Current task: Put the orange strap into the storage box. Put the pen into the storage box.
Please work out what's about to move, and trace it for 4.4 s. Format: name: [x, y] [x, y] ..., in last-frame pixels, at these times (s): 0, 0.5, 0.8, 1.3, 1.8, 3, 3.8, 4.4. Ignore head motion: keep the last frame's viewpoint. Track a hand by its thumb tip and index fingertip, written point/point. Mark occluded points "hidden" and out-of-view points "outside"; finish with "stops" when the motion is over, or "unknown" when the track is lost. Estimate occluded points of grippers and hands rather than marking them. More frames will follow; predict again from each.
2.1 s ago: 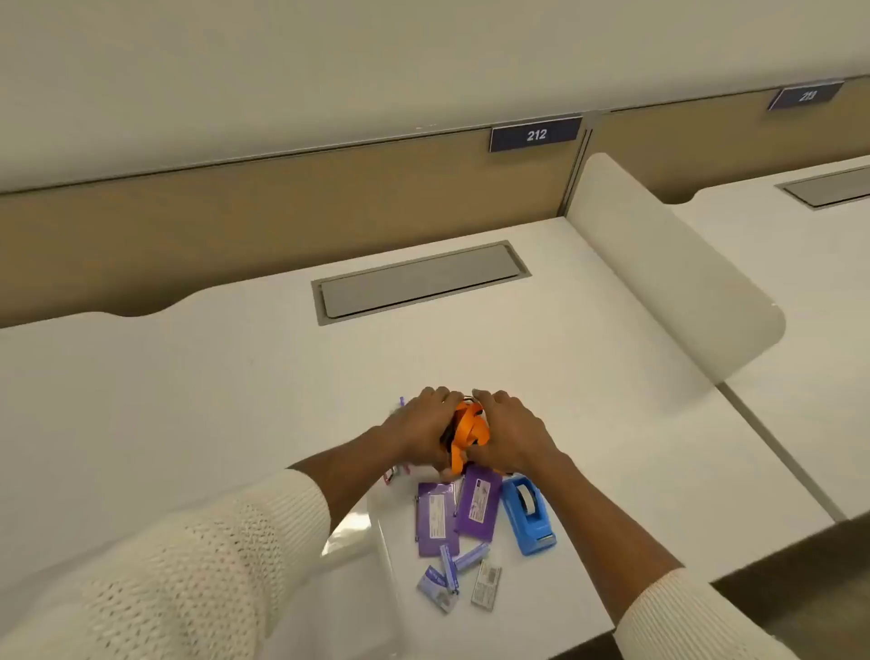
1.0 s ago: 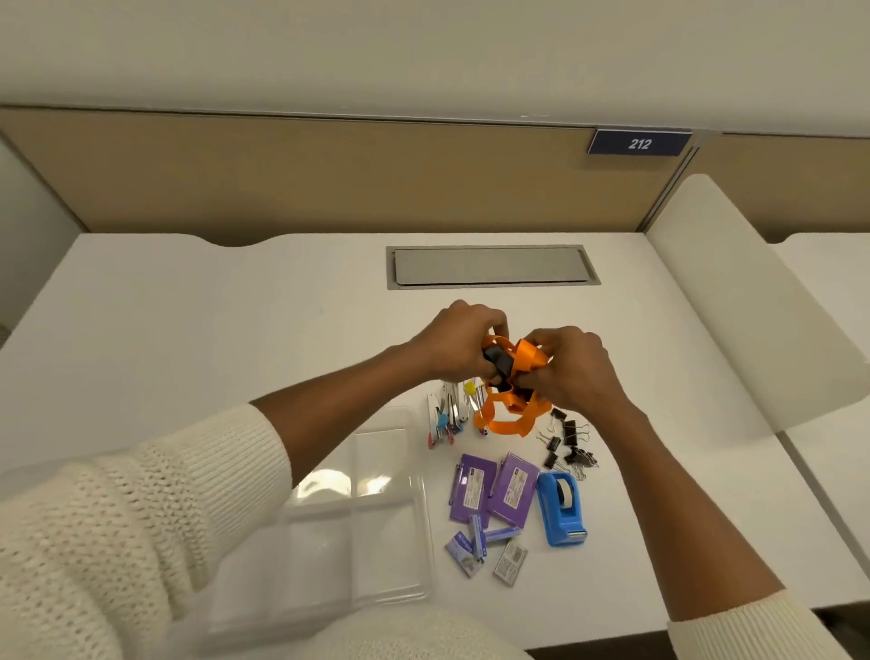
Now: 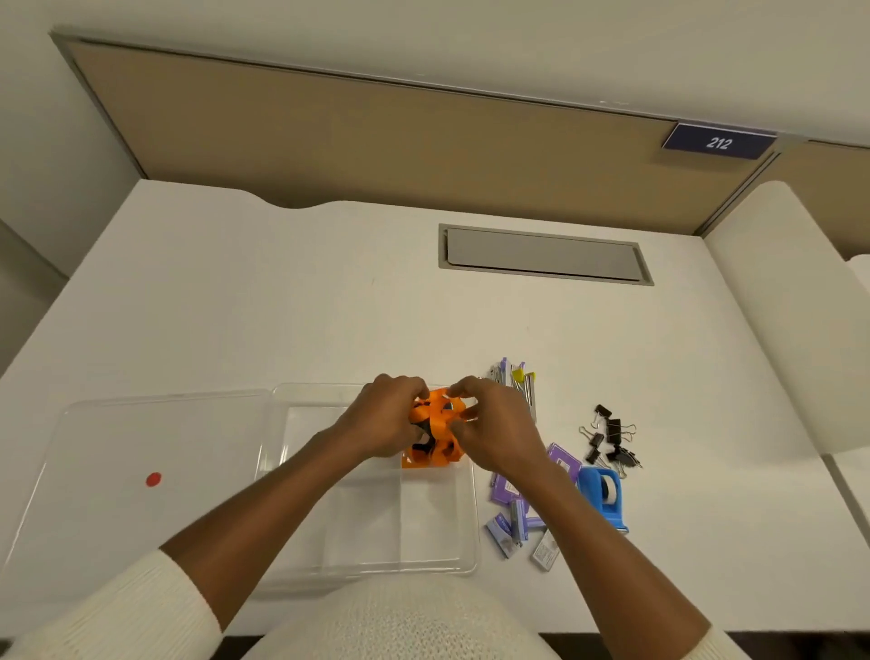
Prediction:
silver pen-like tools with pink and blue tips: [491, 394] [491, 394] [491, 394] [491, 394] hidden [518, 376] [513, 377] [408, 479]
silver pen-like tools with purple and yellow tips: [518, 385] [518, 385] [518, 385] [518, 385] [518, 385] [546, 392] [557, 403] [479, 459]
left hand: [425, 435]/[425, 393] [413, 437]/[411, 443] [420, 430]/[417, 437] [425, 439]/[431, 432] [497, 399]/[490, 365] [499, 409]/[489, 365] [520, 375]/[507, 360] [423, 473]/[405, 471]
right hand: [452, 419]/[448, 392] [435, 438]/[435, 429] [456, 418]/[448, 397] [460, 413]/[448, 408] [510, 377]/[541, 352] [529, 391]/[546, 371] [544, 387]/[555, 374] [462, 445]/[468, 412]

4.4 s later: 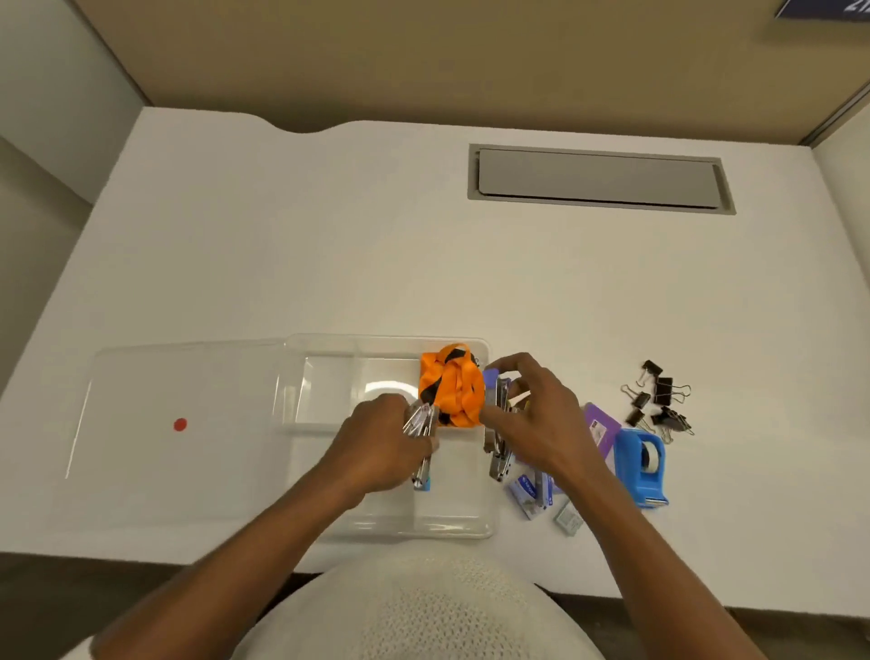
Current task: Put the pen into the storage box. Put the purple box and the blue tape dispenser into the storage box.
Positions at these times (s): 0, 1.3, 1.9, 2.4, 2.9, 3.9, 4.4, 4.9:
silver pen-like tools with pink and blue tips: [421, 442] [435, 493] stops
silver pen-like tools with purple and yellow tips: [500, 425] [467, 485] stops
pair of purple boxes: [594, 431] [594, 431] [606, 442] [603, 429] [594, 412] [309, 383] [333, 368] [331, 374]
blue tape dispenser: [642, 467] [642, 467] [649, 462] [645, 466] [641, 462] [403, 375] [373, 379] [384, 391]
left hand: [437, 439]/[417, 435] [518, 446]/[500, 418] [617, 462]/[565, 387] [596, 456]/[573, 381] [599, 431]/[575, 380] [330, 381]/[285, 351] [346, 387]/[311, 348] [355, 375]/[342, 360]
right hand: [481, 410]/[489, 374] [578, 441]/[579, 424] [617, 464]/[668, 445] [623, 468]/[673, 447] [615, 473]/[670, 458] [387, 388]/[426, 349] [358, 395]/[394, 358] [417, 399]/[441, 381]

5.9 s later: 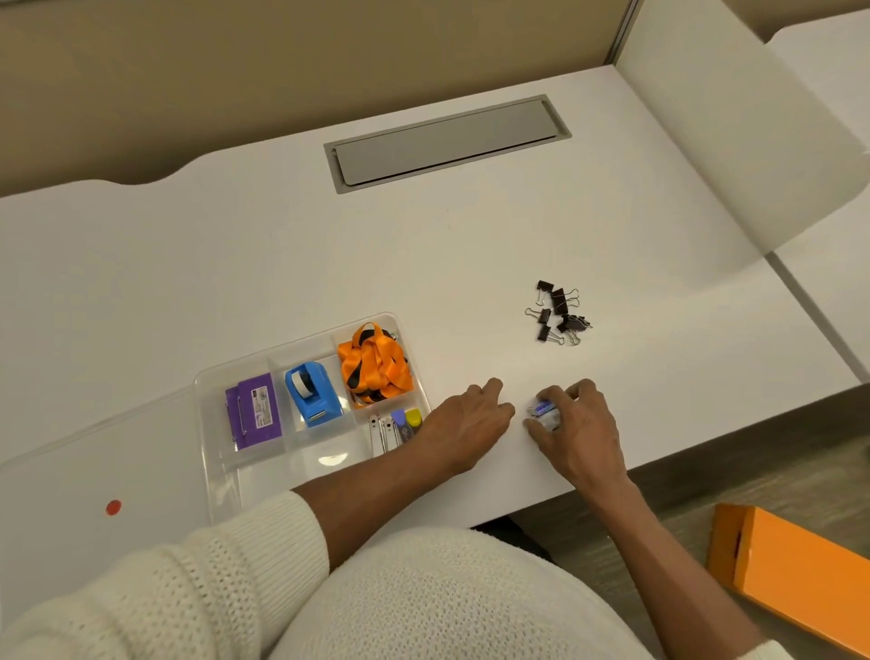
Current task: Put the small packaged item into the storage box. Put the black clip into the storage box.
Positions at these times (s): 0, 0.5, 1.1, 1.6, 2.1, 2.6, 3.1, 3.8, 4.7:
small blue and white packets: [493, 429] [503, 426] [335, 466] [320, 470] stops
small blue and white packets: [545, 412] [541, 387] [363, 422] [329, 461] [334, 461] hidden hidden hidden hidden
left hand: [462, 444]/[486, 415] [500, 444]/[500, 401] [350, 471]/[326, 431] [301, 477]/[279, 460] [300, 483]/[283, 481] [449, 378]/[431, 369] [532, 317]/[548, 257] [551, 311]/[556, 297] [544, 308]/[540, 287]
right hand: [527, 420]/[544, 397] [518, 394]/[534, 376] [344, 445]/[344, 408] [317, 484]/[308, 446] [351, 472]/[327, 455] [511, 365]/[518, 342] [529, 326]/[581, 305] [566, 338]/[576, 326] [568, 331]/[566, 324]

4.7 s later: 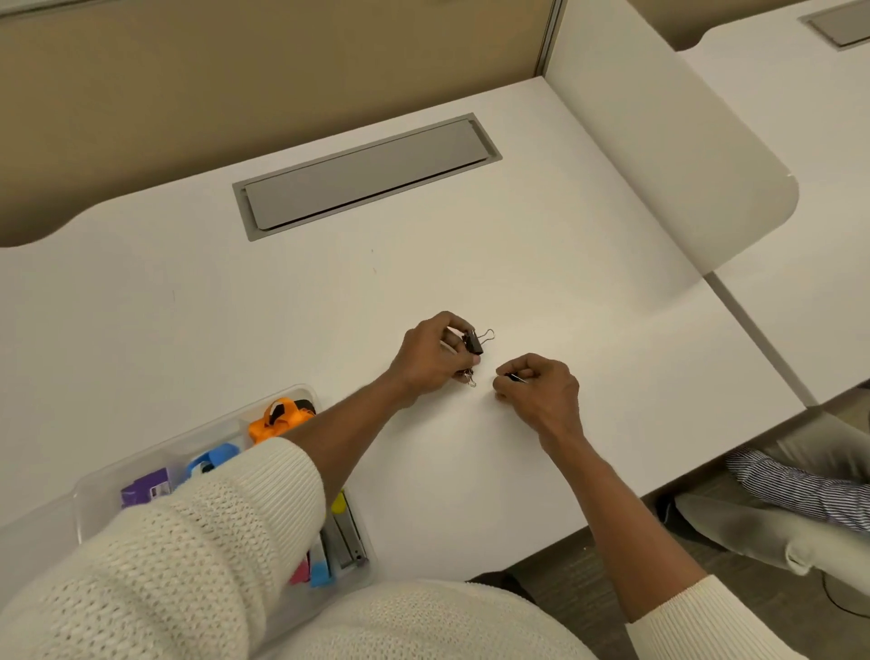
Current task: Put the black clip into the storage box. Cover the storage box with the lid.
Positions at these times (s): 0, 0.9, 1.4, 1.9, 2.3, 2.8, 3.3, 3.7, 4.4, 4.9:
bunch of black binder clips: [470, 350] [207, 475] [119, 633] [144, 620] [128, 638] stops
bunch of black binder clips: [514, 378] [335, 448] [184, 564] [181, 604] stops
clear plastic lid with red dot: [34, 542] [34, 542] [34, 542] [34, 542] [34, 542] [34, 542] outside outside outside [208, 530]
left hand: [475, 362]/[470, 338] [218, 490]/[191, 463] [127, 640]/[94, 622] [129, 630]/[118, 613] outside outside outside outside outside [52, 575]/[59, 569]
right hand: [501, 386]/[499, 377] [293, 485]/[288, 478] [129, 622]/[119, 621] [140, 613]/[124, 597] [111, 632]/[109, 608] outside outside/[30, 614] outside/[14, 601] outside [201, 575]/[242, 507]

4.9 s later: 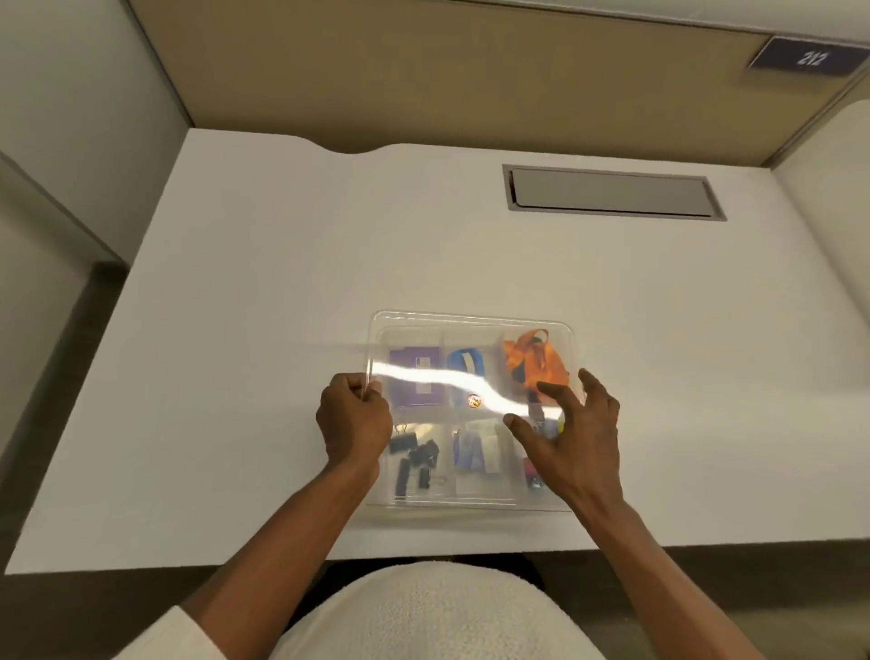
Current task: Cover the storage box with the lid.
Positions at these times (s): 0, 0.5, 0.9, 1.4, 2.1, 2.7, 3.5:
left hand: [369, 383]/[370, 382] [392, 390]/[374, 388] [402, 406]/[368, 378] [460, 445]/[405, 378] [454, 438]/[409, 373] [466, 437]/[410, 367] [472, 401]/[415, 327]
right hand: [506, 421]/[536, 388] [522, 415]/[547, 383] [530, 424]/[551, 378] [532, 425]/[556, 373] [502, 449]/[554, 373] [501, 448]/[550, 374] [502, 386]/[542, 320]

